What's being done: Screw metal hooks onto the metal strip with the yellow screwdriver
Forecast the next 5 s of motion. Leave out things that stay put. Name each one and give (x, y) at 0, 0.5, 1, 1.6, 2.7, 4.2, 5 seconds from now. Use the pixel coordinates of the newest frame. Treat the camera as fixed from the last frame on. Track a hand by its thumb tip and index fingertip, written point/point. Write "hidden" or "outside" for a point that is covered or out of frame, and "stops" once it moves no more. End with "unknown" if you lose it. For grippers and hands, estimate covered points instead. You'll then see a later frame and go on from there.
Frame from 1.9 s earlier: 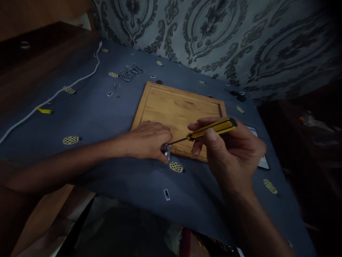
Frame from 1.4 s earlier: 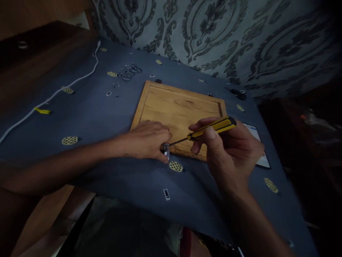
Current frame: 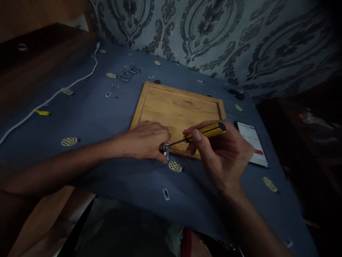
right hand: (189, 130)/(193, 134) (189, 130)/(193, 135) (188, 130)/(194, 135) (189, 130)/(193, 136) (190, 135)/(193, 132) (201, 129)/(210, 130) (191, 133)/(195, 133)

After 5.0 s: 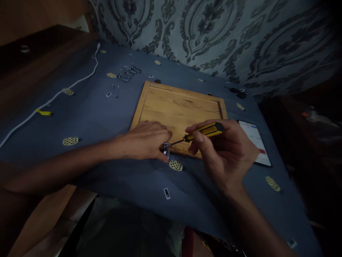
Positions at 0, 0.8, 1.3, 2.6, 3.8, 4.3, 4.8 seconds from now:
right hand: (190, 132)/(195, 132) (199, 130)/(206, 132) (195, 131)/(202, 132) (187, 136)/(198, 135) (190, 132)/(199, 133) stops

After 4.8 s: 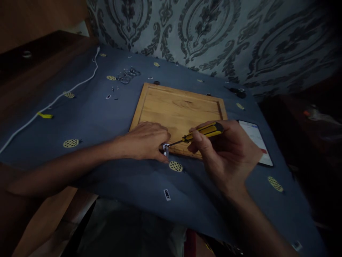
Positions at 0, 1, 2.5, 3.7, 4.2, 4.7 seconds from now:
yellow and black screwdriver: (198, 134) (198, 136) (217, 132) (202, 127) (197, 130) (193, 138)
right hand: (187, 132)/(196, 134) (188, 134)/(196, 135) (211, 128)/(220, 132) (196, 126)/(201, 130) (189, 129)/(194, 130) (180, 138)/(187, 137)

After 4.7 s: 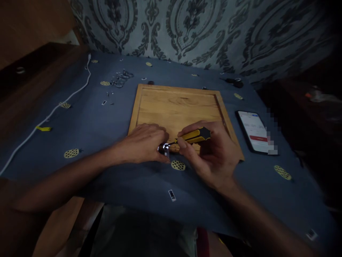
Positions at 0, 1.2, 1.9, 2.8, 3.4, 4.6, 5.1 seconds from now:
yellow and black screwdriver: (190, 138) (193, 131) (207, 128) (190, 130) (191, 129) (189, 130) (207, 126)
right hand: (177, 138)/(184, 137) (174, 133)/(181, 131) (190, 125)/(193, 128) (181, 131)/(178, 121) (177, 133)/(180, 128) (173, 136)/(178, 132) (194, 126)/(195, 130)

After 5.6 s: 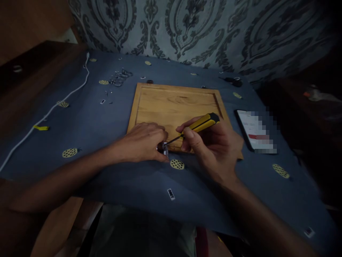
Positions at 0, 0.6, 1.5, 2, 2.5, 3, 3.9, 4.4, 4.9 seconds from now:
yellow and black screwdriver: (195, 128) (189, 128) (190, 133) (190, 133) (195, 130) (192, 129) (192, 127) (219, 116) (196, 125)
right hand: (182, 127)/(184, 131) (177, 131)/(175, 128) (173, 137)/(177, 132) (174, 135)/(183, 134) (183, 128)/(186, 131) (179, 131)/(180, 128) (185, 132)/(186, 135) (206, 118)/(203, 124) (187, 127)/(188, 133)

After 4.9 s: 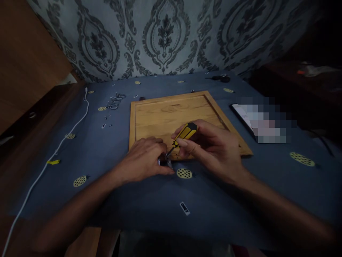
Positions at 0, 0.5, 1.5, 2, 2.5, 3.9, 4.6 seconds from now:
yellow and black screwdriver: (183, 136) (178, 140) (177, 139) (191, 130) (182, 135) (193, 130) (182, 136)
right hand: (173, 142)/(180, 145) (172, 150)/(179, 152) (167, 148)/(181, 148) (174, 139)/(190, 139) (170, 141)/(185, 145) (174, 134)/(183, 136) (170, 140)/(182, 147)

